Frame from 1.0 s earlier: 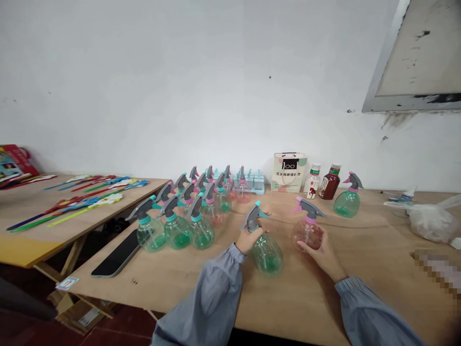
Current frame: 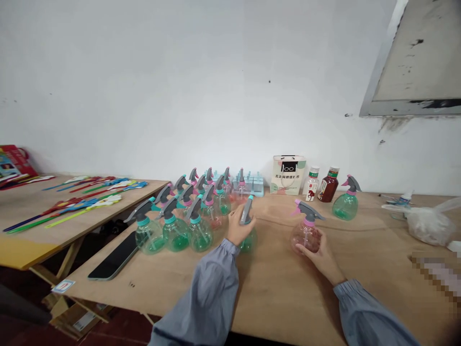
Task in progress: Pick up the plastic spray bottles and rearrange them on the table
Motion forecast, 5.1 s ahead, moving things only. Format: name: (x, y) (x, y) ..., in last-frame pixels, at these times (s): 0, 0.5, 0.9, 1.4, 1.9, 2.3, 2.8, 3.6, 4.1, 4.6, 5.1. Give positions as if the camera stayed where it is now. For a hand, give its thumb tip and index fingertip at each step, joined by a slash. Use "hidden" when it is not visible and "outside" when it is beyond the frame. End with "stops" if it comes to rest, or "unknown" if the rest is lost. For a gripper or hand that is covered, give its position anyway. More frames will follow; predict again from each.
green spray bottle with teal collar: (250, 235) (243, 227) (240, 217) (240, 202) (242, 199) stops
pink spray bottle: (307, 233) (307, 233) (307, 233) (305, 234) (299, 235) (270, 240) (262, 240) (259, 247) (261, 249) stops
green spray bottle with pink collar: (346, 202) (346, 202) (346, 202) (346, 202) (346, 202) (346, 202) (346, 201) (310, 234) (301, 236) stops
right hand: (298, 244)/(312, 228) (298, 244)/(312, 227) (297, 243)/(311, 227) (297, 244)/(309, 226) (295, 244)/(305, 229) (287, 245)/(288, 231) (335, 201)/(361, 204) (301, 243)/(317, 231) (292, 246)/(307, 232) stops

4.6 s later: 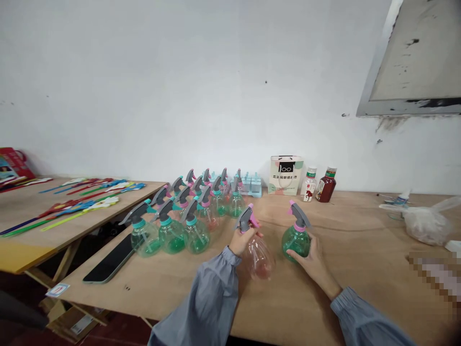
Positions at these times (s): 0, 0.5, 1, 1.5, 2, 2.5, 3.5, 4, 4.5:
pink spray bottle: (258, 251) (260, 250) (256, 247) (234, 222) (232, 214) stops
green spray bottle with pink collar: (296, 237) (296, 238) (297, 237) (298, 238) (298, 238) (298, 239) (283, 246) (290, 252) (300, 253)
left hand: (260, 227)/(257, 223) (259, 226)/(256, 225) (256, 226)/(254, 225) (242, 209)/(238, 209) (236, 202)/(230, 197) (232, 202)/(230, 201) (282, 239)/(272, 216) (233, 216)/(219, 205) (235, 218)/(221, 205)
right hand: (288, 248)/(303, 233) (289, 248)/(303, 233) (289, 248)/(303, 233) (291, 248)/(303, 232) (290, 248)/(303, 232) (291, 249)/(303, 232) (282, 246)/(290, 222) (281, 232)/(279, 218) (303, 223)/(293, 217)

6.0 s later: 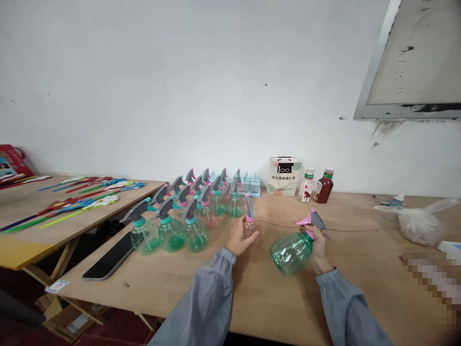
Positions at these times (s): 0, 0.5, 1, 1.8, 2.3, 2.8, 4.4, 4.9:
green spray bottle with teal collar: (236, 201) (236, 201) (236, 201) (236, 201) (236, 201) (236, 201) (252, 225) (251, 223)
pink spray bottle: (249, 224) (250, 223) (250, 223) (250, 223) (251, 225) (253, 226) (291, 250) (291, 246)
green spray bottle with pink collar: (295, 248) (296, 246) hidden hidden hidden (335, 204) stops

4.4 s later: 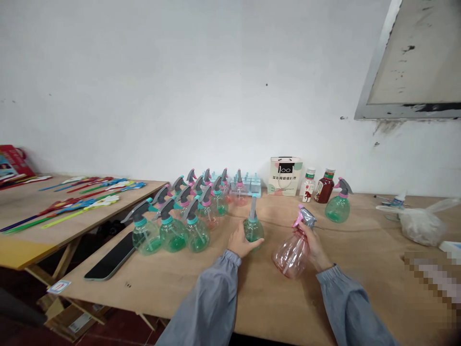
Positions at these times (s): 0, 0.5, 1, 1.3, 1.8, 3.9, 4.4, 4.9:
green spray bottle with teal collar: (253, 225) (252, 224) (252, 224) (253, 224) (252, 224) (254, 226) (274, 238) (287, 245)
pink spray bottle: (293, 250) (292, 246) (293, 250) (290, 245) (292, 248) (358, 220) (355, 217) (355, 217)
left hand: (262, 240)/(248, 220) (261, 240)/(248, 220) (262, 239)/(248, 220) (262, 239)/(248, 219) (262, 239)/(248, 219) (263, 240)/(249, 220) (277, 255)/(270, 229) (248, 191)/(235, 181)
right hand: (297, 221)/(295, 223) (297, 222)/(296, 222) (296, 223)/(294, 221) (297, 221)/(297, 221) (297, 222)/(295, 223) (345, 222)/(370, 219) (287, 230)/(294, 209) (282, 233)/(281, 217)

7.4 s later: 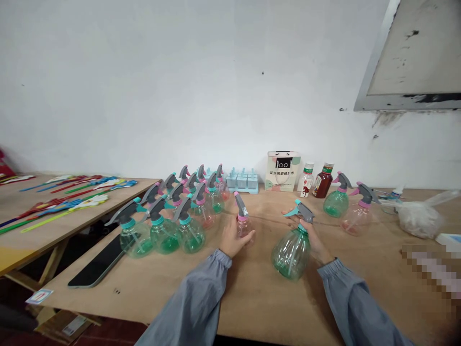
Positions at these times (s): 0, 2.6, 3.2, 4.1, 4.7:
green spray bottle with teal collar: (292, 249) (384, 235) stops
pink spray bottle: (243, 224) (252, 228) (278, 249) (292, 252) (290, 256)
green spray bottle with teal collar: (190, 232) (190, 232) (190, 232) (242, 225) (244, 223)
left hand: (251, 231)/(243, 217) (252, 235)/(249, 218) (205, 228)/(195, 220) (251, 223)/(241, 214) (252, 232)/(239, 212)
right hand: (296, 218)/(289, 216) (383, 240)/(391, 233) (270, 236)/(268, 215) (292, 221)/(281, 214) (294, 223)/(286, 217)

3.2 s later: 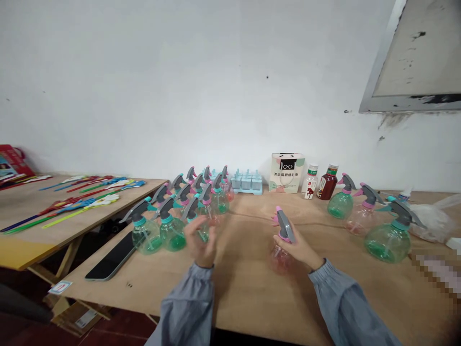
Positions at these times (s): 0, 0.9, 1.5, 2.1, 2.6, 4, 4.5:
pink spray bottle: (283, 248) (296, 251) (294, 255) (293, 254) (291, 255) hidden hidden
green spray bottle with teal collar: (197, 228) (247, 224) stops
left hand: (212, 226)/(203, 219) (256, 223)/(246, 214) (256, 232)/(244, 212) stops
right hand: (274, 236)/(272, 215) (297, 222)/(286, 214) stops

